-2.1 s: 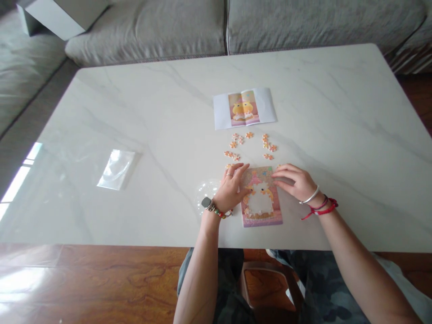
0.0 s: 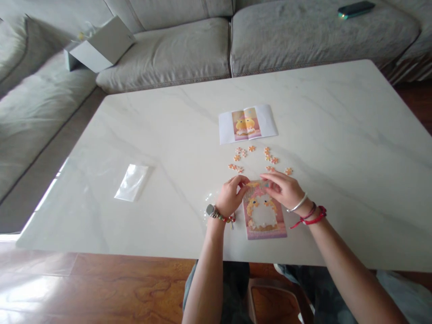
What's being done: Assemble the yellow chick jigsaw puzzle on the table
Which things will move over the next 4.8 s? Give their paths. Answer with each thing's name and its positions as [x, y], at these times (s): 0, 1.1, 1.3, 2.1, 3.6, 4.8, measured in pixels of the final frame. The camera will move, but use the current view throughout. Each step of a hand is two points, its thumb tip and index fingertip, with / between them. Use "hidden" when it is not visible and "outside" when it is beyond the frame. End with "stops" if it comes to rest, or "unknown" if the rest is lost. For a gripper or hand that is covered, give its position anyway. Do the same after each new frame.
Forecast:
yellow jigsaw piece: [250, 184] [256, 200] hidden hidden hidden hidden
yellow-orange jigsaw piece: [289, 171] [289, 171] [289, 171] [286, 170] [269, 194] [266, 196]
left hand: [247, 187]/[249, 186] [255, 196]/[253, 195] [254, 196]/[253, 192] [253, 191]/[255, 189] [266, 197]/[270, 191] [265, 196]/[262, 195]
right hand: [266, 188]/[261, 180] [262, 199]/[260, 204] [267, 199]/[259, 199] [284, 175]/[283, 169] [274, 198]/[270, 193] [270, 195]/[270, 199]

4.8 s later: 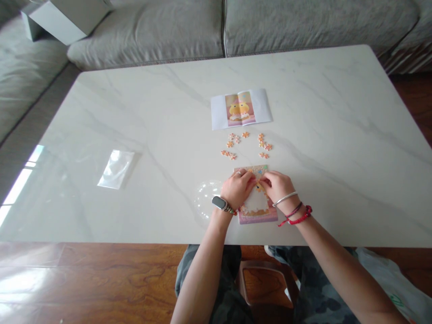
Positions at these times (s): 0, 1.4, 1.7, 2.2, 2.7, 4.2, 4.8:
left hand: [257, 182]/[254, 181] [245, 181]/[249, 177] [251, 192]/[252, 183] [251, 192]/[251, 188] [250, 186]/[250, 186] [250, 188]/[250, 184] [252, 184]/[252, 182]
right hand: [262, 181]/[262, 186] [255, 190]/[256, 191] [256, 191]/[255, 190] [257, 190]/[255, 191] [259, 189]/[256, 190] [267, 198]/[254, 194] [262, 200]/[257, 197]

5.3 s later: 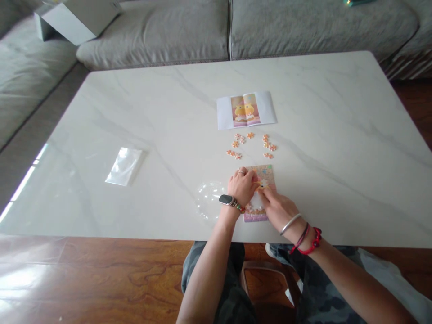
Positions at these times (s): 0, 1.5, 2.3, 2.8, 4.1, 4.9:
right hand: [268, 199]/[260, 193] [264, 189]/[264, 187] [266, 190]/[263, 189] [265, 187]/[266, 188] [268, 192]/[268, 196] [265, 190]/[265, 190]

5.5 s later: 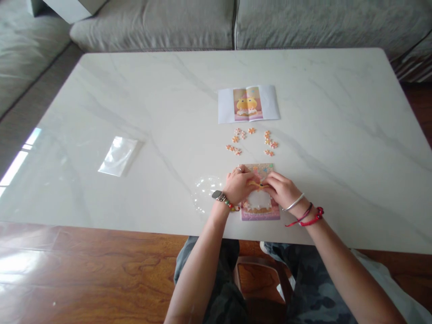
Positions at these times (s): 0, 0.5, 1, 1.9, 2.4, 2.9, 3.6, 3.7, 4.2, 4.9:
left hand: [258, 187]/[259, 183] [256, 188]/[259, 184] [243, 178]/[248, 171] [236, 164]/[235, 154] [253, 188]/[259, 181] [253, 189]/[259, 180] [261, 191]/[261, 186] [261, 190]/[262, 185] [253, 191]/[258, 185] [254, 187]/[257, 186]

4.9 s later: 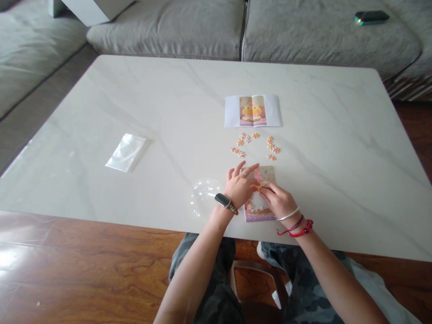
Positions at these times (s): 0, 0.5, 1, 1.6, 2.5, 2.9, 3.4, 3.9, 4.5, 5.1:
yellow jigsaw piece: [271, 147] [271, 147] [271, 147] [271, 147] [271, 147] [271, 147] [271, 147] [271, 147] [271, 147] [275, 157]
left hand: [256, 188]/[259, 187] [255, 186]/[259, 187] [256, 188]/[258, 187] [256, 189]/[261, 181] [258, 183]/[263, 183] [250, 174]/[257, 171] [227, 156]/[227, 149] [237, 157]/[236, 149] [235, 157]/[233, 148] [234, 155]/[233, 146]
right hand: [263, 193]/[258, 192] [262, 195]/[255, 190] [266, 198]/[258, 194] [267, 199]/[259, 193] [272, 194]/[260, 188] [282, 180]/[271, 177] [270, 187]/[264, 173] [281, 162]/[278, 154] [281, 156]/[278, 155] [275, 158]/[274, 159]

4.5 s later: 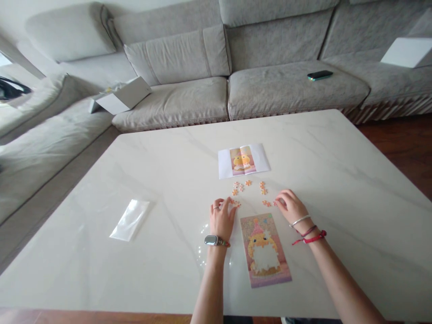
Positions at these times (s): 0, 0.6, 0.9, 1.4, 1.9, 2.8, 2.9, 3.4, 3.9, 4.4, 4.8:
yellow jigsaw piece: [264, 192] [271, 206] [264, 222] [266, 222] [265, 225] [266, 231] [266, 232] hidden hidden hidden hidden
left hand: [234, 208]/[231, 199] [232, 207]/[230, 198] [249, 217]/[250, 205] [249, 221]/[252, 214] [263, 226]/[263, 226] [257, 233]/[250, 235] [257, 233]/[250, 235] [248, 232]/[241, 233] [248, 232]/[241, 233] [248, 232]/[242, 233] [236, 216]/[234, 213]
right hand: [277, 201]/[275, 200] [271, 206]/[270, 206] [270, 227]/[261, 221] [271, 227]/[263, 223] [268, 222]/[261, 218] [268, 229]/[265, 231] [268, 230]/[265, 232] [269, 229]/[266, 233] [272, 236]/[269, 239] [284, 249]/[268, 236] [283, 225]/[272, 218]

